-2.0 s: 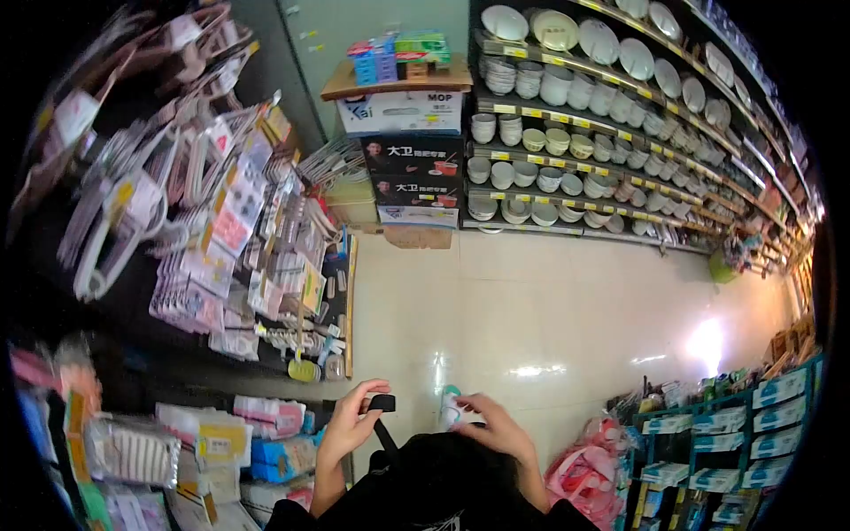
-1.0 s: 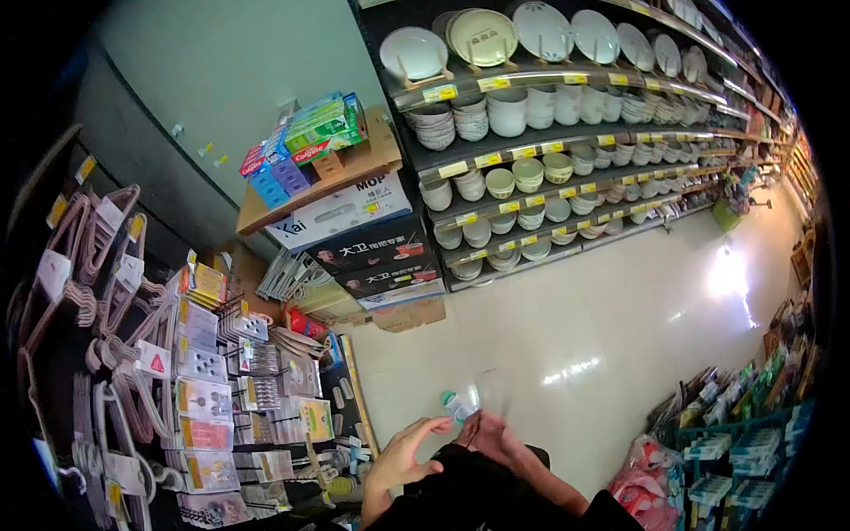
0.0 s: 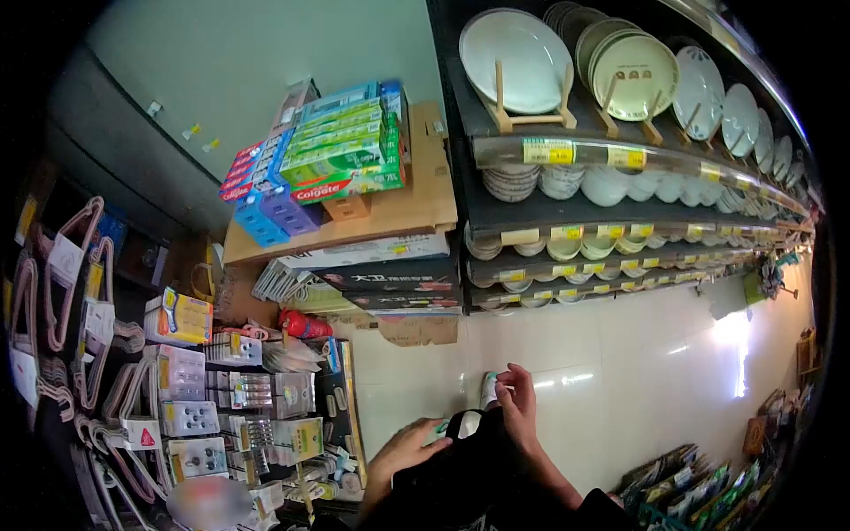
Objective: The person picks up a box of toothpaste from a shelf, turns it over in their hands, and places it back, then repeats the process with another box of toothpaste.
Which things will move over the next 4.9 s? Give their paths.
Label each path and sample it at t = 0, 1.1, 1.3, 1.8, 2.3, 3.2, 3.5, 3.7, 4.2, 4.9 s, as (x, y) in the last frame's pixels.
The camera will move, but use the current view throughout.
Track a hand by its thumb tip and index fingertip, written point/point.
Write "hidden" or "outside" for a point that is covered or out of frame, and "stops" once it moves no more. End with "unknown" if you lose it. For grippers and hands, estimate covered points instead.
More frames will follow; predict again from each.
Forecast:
green Darlie toothpaste box: (333, 163) (332, 157) (325, 152) (388, 200) (579, 442) outside outside outside outside outside
left hand: (448, 441)/(442, 420) (294, 185)/(276, 168) (282, 187)/(271, 171) (296, 208)/(333, 171) (513, 352)/(568, 282) (685, 496)/(724, 476) (695, 497)/(732, 478) (679, 505)/(719, 490) outside/(672, 528) outside/(654, 529)
right hand: (498, 387)/(508, 367) (363, 178)/(383, 145) (345, 179)/(368, 135) (382, 237)/(432, 210) (554, 514)/(616, 530) outside outside outside outside outside

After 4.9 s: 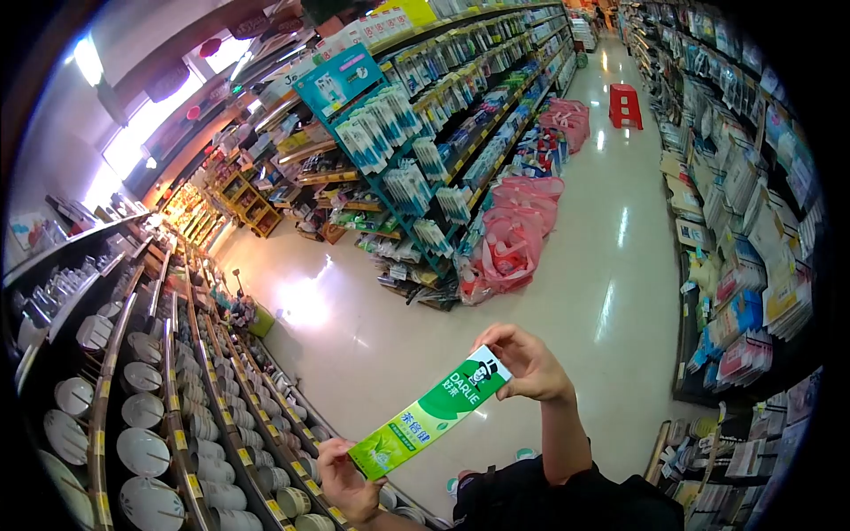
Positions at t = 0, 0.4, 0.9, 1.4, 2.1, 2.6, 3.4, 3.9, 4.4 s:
green Darlie toothpaste box: (429, 414) (427, 410) (393, 414) (439, 345) (447, 258) (459, 212) (516, 142) (572, 108) (601, 118)
left hand: (387, 474)/(344, 447) (384, 474)/(343, 443) (351, 474)/(316, 446) (382, 387)/(357, 360) (400, 295)/(382, 278) (422, 236)/(409, 220) (486, 153)/(477, 140) (546, 105)/(538, 102) (579, 108)/(578, 98)
right hand: (497, 403)/(483, 344) (496, 399)/(480, 341) (457, 401)/(440, 348) (505, 350)/(504, 300) (504, 261)/(502, 215) (504, 209)/(509, 191) (549, 144)/(551, 140) (602, 114)/(601, 116) (624, 133)/(629, 138)

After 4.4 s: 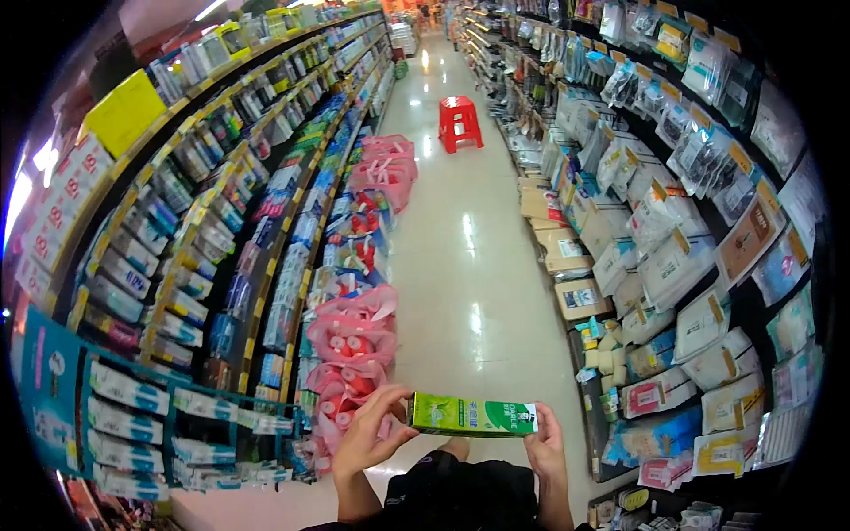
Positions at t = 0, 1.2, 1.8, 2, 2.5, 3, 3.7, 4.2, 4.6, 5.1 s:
green Darlie toothpaste box: (473, 416) (422, 217) (443, 167) (438, 157) (426, 124) (424, 104) (422, 104) (421, 96) (403, 93) (372, 103)
left hand: (418, 431)/(411, 392) (377, 212)/(381, 220) (411, 155)/(412, 161) (417, 157)/(409, 150) (416, 114)/(404, 111) (419, 107)/(411, 103) (413, 102)/(407, 101) (410, 97)/(403, 99) (393, 93)/(387, 96) (368, 101)/(360, 106)
right hand: (526, 436)/(532, 405) (460, 205)/(460, 204) (477, 164)/(470, 170) (470, 150)/(464, 158) (455, 124)/(448, 136) (432, 103)/(430, 98) (434, 99)/(433, 101) (433, 89)/(433, 92) (414, 88)/(416, 89) (382, 99)/(382, 99)

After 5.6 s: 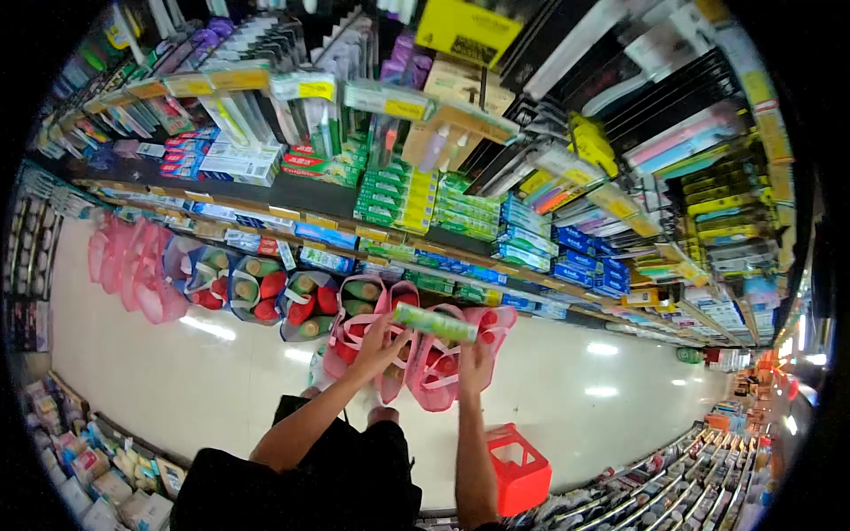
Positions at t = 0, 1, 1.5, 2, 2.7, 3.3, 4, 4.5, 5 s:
green Darlie toothpaste box: (434, 324) (463, 238) (463, 238) (463, 238) hidden hidden hidden hidden hidden
left hand: (410, 333)/(398, 311) (449, 256)/(425, 232) (402, 432)/(407, 415) (451, 480)/(461, 463) (186, 499)/(200, 488) (126, 449)/(135, 449) (65, 387)/(73, 389) (36, 361)/(41, 364) (28, 342)/(34, 348)
right hand: (465, 342)/(475, 334) (486, 264)/(493, 261) (452, 452)/(452, 453) (453, 439)/(452, 427) (224, 462)/(222, 456) (152, 403)/(152, 396) (95, 356)/(99, 347) (67, 327)/(71, 320) (50, 301)/(54, 296)

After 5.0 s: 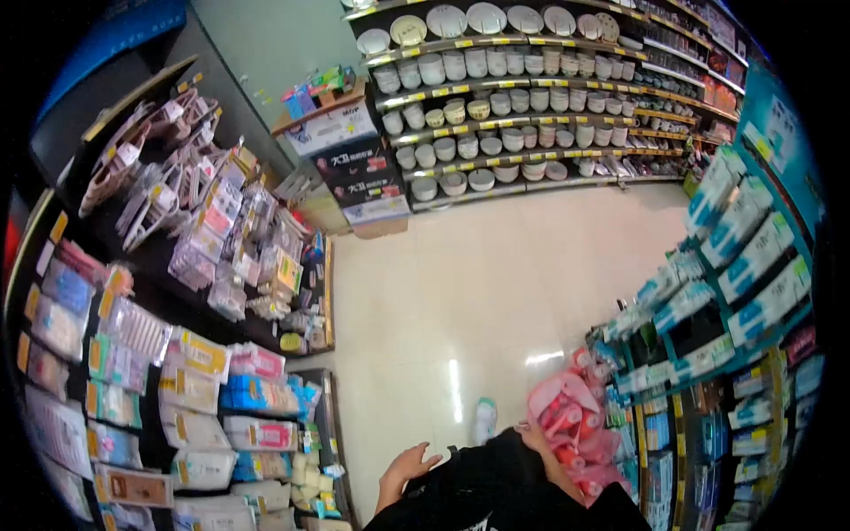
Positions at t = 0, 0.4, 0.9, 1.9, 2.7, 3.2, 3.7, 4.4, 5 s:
left hand: (441, 457)/(426, 443) (447, 349)/(437, 345) (403, 238)/(396, 238) (304, 87)/(301, 87) (295, 87)/(294, 86) (257, 116)/(248, 118) (280, 159)/(271, 167) (304, 163)/(295, 171) (310, 166)/(301, 173)
right hand: (515, 426)/(520, 422) (504, 361)/(510, 359) (503, 301)/(510, 307) (466, 189)/(469, 193) (446, 178)/(449, 181) (457, 156)/(459, 161) (460, 166)/(461, 170) (456, 163)/(457, 166) (458, 188)/(463, 191)

